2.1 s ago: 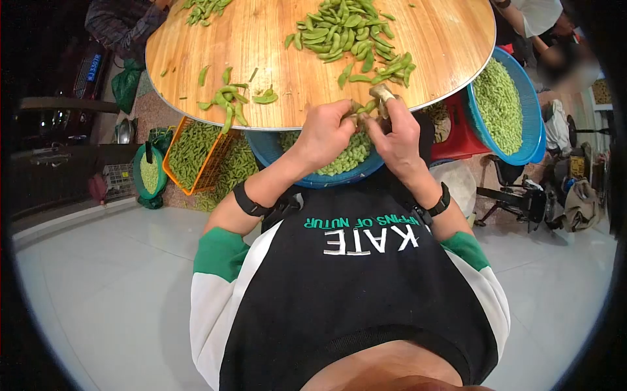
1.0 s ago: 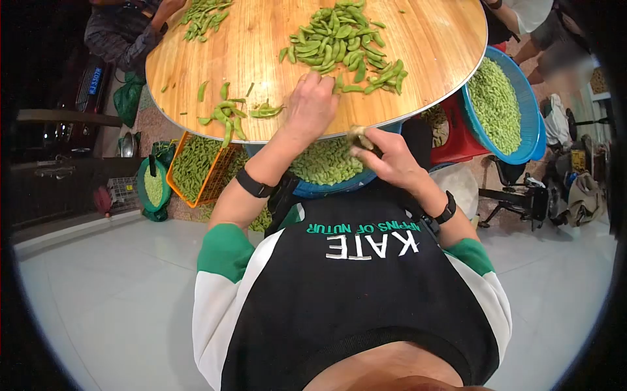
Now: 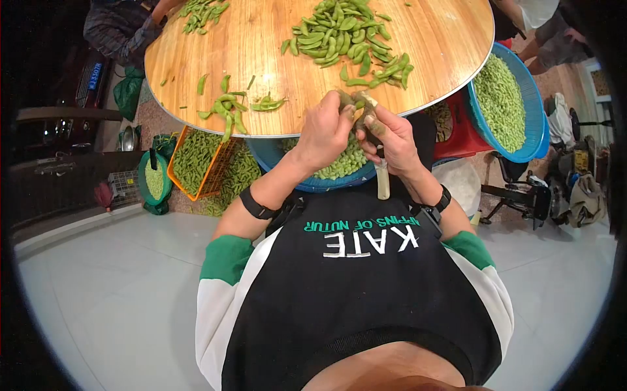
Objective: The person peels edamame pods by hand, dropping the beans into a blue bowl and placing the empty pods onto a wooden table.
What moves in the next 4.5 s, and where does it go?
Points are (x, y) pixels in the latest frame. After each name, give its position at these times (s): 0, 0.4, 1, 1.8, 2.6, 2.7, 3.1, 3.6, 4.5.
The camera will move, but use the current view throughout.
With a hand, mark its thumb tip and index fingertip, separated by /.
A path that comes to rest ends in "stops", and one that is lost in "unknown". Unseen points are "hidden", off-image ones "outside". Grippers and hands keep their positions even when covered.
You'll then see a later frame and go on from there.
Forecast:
small knife with cream handle: (380, 161) (381, 159) (376, 133) hidden (392, 170) (393, 161) (386, 166) (378, 162) (386, 166)
green edamame pod: (357, 105) (356, 108) (353, 116) (356, 128) hidden hidden hidden hidden hidden
green edamame pod: hidden hidden hidden hidden hidden hidden hidden (355, 108) (350, 122)
left hand: (349, 109)/(344, 111) (350, 108)/(344, 111) (345, 116)/(347, 120) (344, 134)/(346, 136) (359, 70)/(355, 61) (352, 67)/(346, 61) (187, 5)/(191, 4) (350, 114)/(350, 115) (341, 119)/(345, 116)
right hand: (370, 120)/(355, 105) (368, 121)/(354, 107) (352, 129)/(353, 112) (367, 131)/(369, 121) (370, 134)/(359, 120) (381, 123)/(368, 108) (377, 120)/(362, 105) (365, 117)/(351, 99) (366, 132)/(349, 124)

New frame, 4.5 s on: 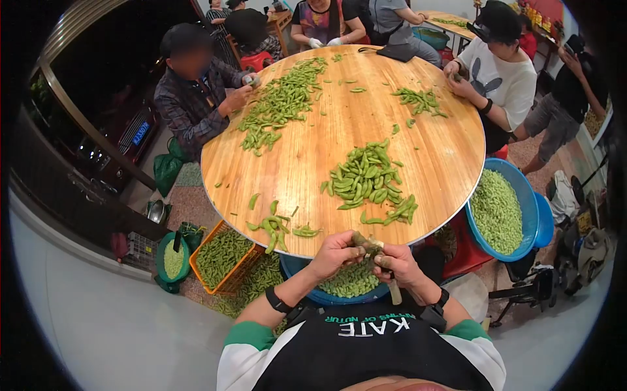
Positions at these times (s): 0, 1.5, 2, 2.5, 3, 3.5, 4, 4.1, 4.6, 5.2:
small knife with cream handle: (391, 281) (374, 262) (385, 266) (396, 270) (407, 273) (405, 273) (396, 272) (393, 273) (388, 275) (387, 279)
green edamame pod: (367, 250) (361, 261) (332, 227) hidden hidden hidden hidden hidden hidden hidden
green edamame pod: hidden hidden hidden hidden hidden hidden (387, 227) (384, 228) (377, 234) (371, 238)
left hand: (362, 248)/(364, 246) (363, 265)/(361, 269) (327, 233)/(327, 233) (376, 226)/(378, 219) (384, 215)/(386, 208) (382, 216)/(384, 210) (380, 233)/(384, 231) (376, 235)/(381, 234) (368, 239)/(372, 236) (361, 245)/(361, 240)
right hand: (378, 258)/(367, 252) (369, 267)/(370, 256) (364, 274)/(363, 267) (374, 275)/(377, 267) (403, 248)/(396, 237) (404, 246)/(397, 233) (395, 241)/(385, 232) (392, 240)/(382, 233) (384, 243)/(375, 239) (381, 244)/(368, 235)

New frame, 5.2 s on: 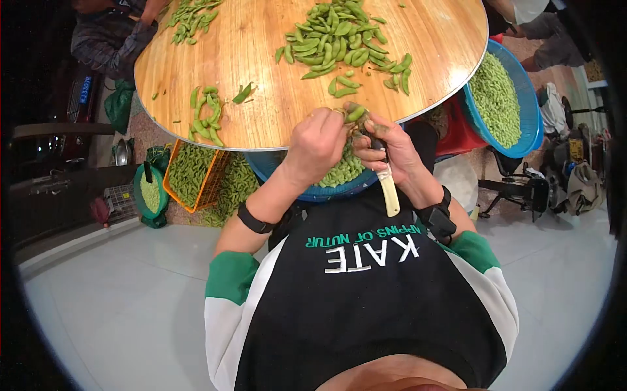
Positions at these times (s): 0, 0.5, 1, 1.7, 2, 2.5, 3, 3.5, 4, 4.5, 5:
small knife with cream handle: (384, 173) (376, 132) (384, 143) (394, 159) (398, 165) (391, 173) (388, 172) (387, 176) (384, 179) (373, 147) (368, 161)
green edamame pod: (348, 82) (348, 82) (348, 82) (355, 97) (358, 104) (363, 115) (357, 119) (358, 119) (351, 122) (351, 134) hidden
left hand: (342, 125)/(341, 119) (348, 135)/(343, 135) (343, 159)/(341, 158) (359, 89)/(357, 85) (351, 96)/(350, 89) (357, 127)/(360, 116) (347, 126)/(350, 120) (344, 136)/(346, 126) (345, 132)/(348, 136) (340, 143)/(348, 138) (281, 120)/(281, 115)
right hand: (372, 124)/(351, 110) (360, 129)/(362, 106) (354, 147)/(353, 131) (367, 169)/(363, 157) (385, 134)/(374, 122) (380, 129)/(360, 113) (372, 131)/(356, 122) (373, 130)/(356, 117) (365, 136)/(350, 122) (359, 140)/(362, 122) (356, 163)/(355, 154)

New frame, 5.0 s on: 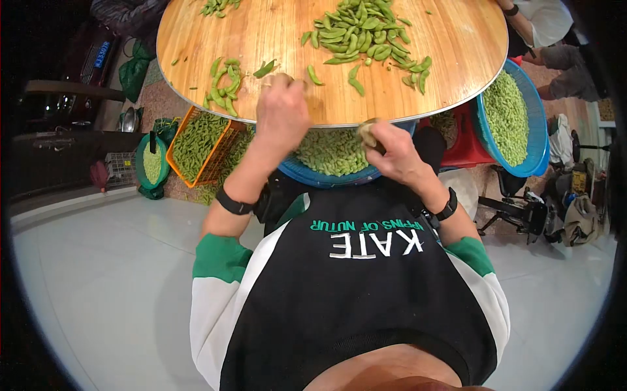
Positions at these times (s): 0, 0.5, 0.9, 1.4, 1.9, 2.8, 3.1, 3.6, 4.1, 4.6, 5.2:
small knife with cream handle: (379, 148) (395, 149) (412, 166) (406, 158) (408, 164) (399, 157) (400, 161) (402, 153) (399, 155) (390, 150) (381, 145)
curved green edamame pod: (313, 75) (304, 65) (293, 63) stops
green edamame pod: hidden hidden hidden hidden hidden hidden hidden (389, 89) (383, 96) (379, 115) hidden
left hand: (300, 96)/(301, 91) (297, 70)/(294, 66) (350, 73)/(358, 70) (332, 88)/(338, 80) (353, 87)/(354, 85) (329, 76)/(327, 72) (346, 65)/(346, 62) (384, 91)/(383, 93) (377, 99)/(378, 99) (371, 104)/(375, 106) (319, 68)/(317, 65)
right hand: (367, 149)/(367, 139) (381, 152)/(383, 141) (391, 142)/(383, 120) (401, 117)/(388, 102) (402, 125)/(391, 109) (395, 114)/(381, 99) (393, 122)/(381, 106) (403, 105)/(388, 93) (397, 111)/(381, 98) (380, 123)/(381, 97) (366, 145)/(361, 126)

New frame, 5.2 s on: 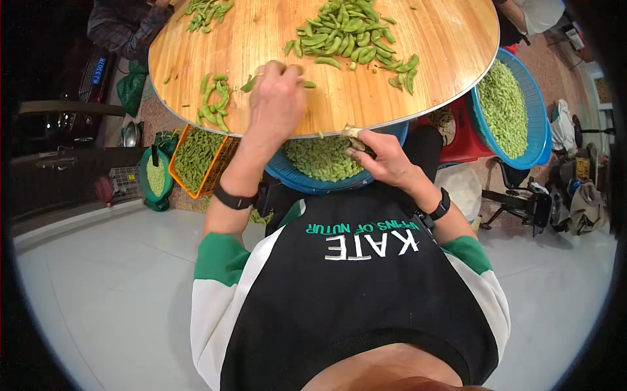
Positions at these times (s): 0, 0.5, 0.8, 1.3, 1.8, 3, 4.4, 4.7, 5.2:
small knife with cream handle: (368, 152) (388, 164) (380, 161) (379, 165) (387, 170) (369, 146) (389, 165) (389, 163) (382, 165)
green edamame pod: (328, 62) (332, 76) (356, 101) (356, 104) (362, 110) (318, 138) hidden hidden hidden
green edamame pod: hidden hidden (353, 74) (353, 74) (353, 74) (353, 74) (361, 76) (369, 99) (361, 103)
left hand: (299, 80)/(298, 77) (325, 79)/(326, 71) (349, 107)/(350, 101) (348, 114)/(347, 113) (353, 118)/(352, 114) (308, 148)/(310, 141) (354, 77)/(351, 74) (360, 108)/(364, 101) (353, 114)/(356, 107)
right hand: (354, 152)/(347, 134) (378, 126)/(363, 111) (373, 112)/(356, 107) (372, 119)/(356, 114) (378, 121)/(355, 110) (358, 144)/(356, 134) (378, 128)/(370, 109) (382, 115)/(370, 109) (375, 119)/(359, 106)

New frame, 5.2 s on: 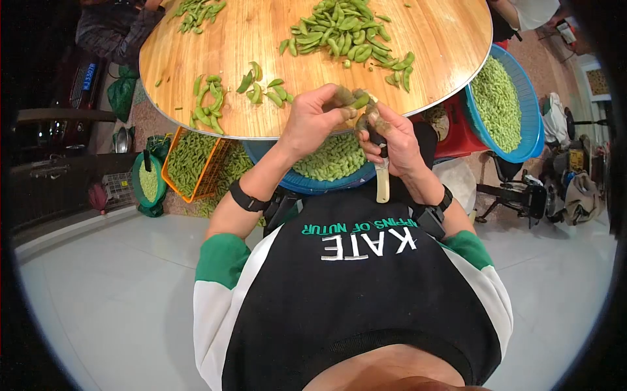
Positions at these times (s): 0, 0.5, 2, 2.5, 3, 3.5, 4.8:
small knife with cream handle: (382, 163) (386, 167) (372, 140) (374, 141) (376, 141) (362, 155) (419, 166)
green edamame pod: (360, 102) (358, 109) (352, 124) (353, 129) (351, 140) hidden hidden
left hand: (352, 113)/(355, 105) (347, 111)/(351, 106) (349, 130)/(347, 124) (346, 131)/(345, 129) (350, 146)/(346, 133) (327, 77)/(329, 73) (369, 77)/(373, 70)
right hand: (375, 117)/(358, 104) (377, 119)/(360, 111) (360, 133)/(366, 122) (359, 144)/(365, 134) (362, 140)/(364, 127) (349, 161)/(346, 146) (411, 131)/(408, 123)

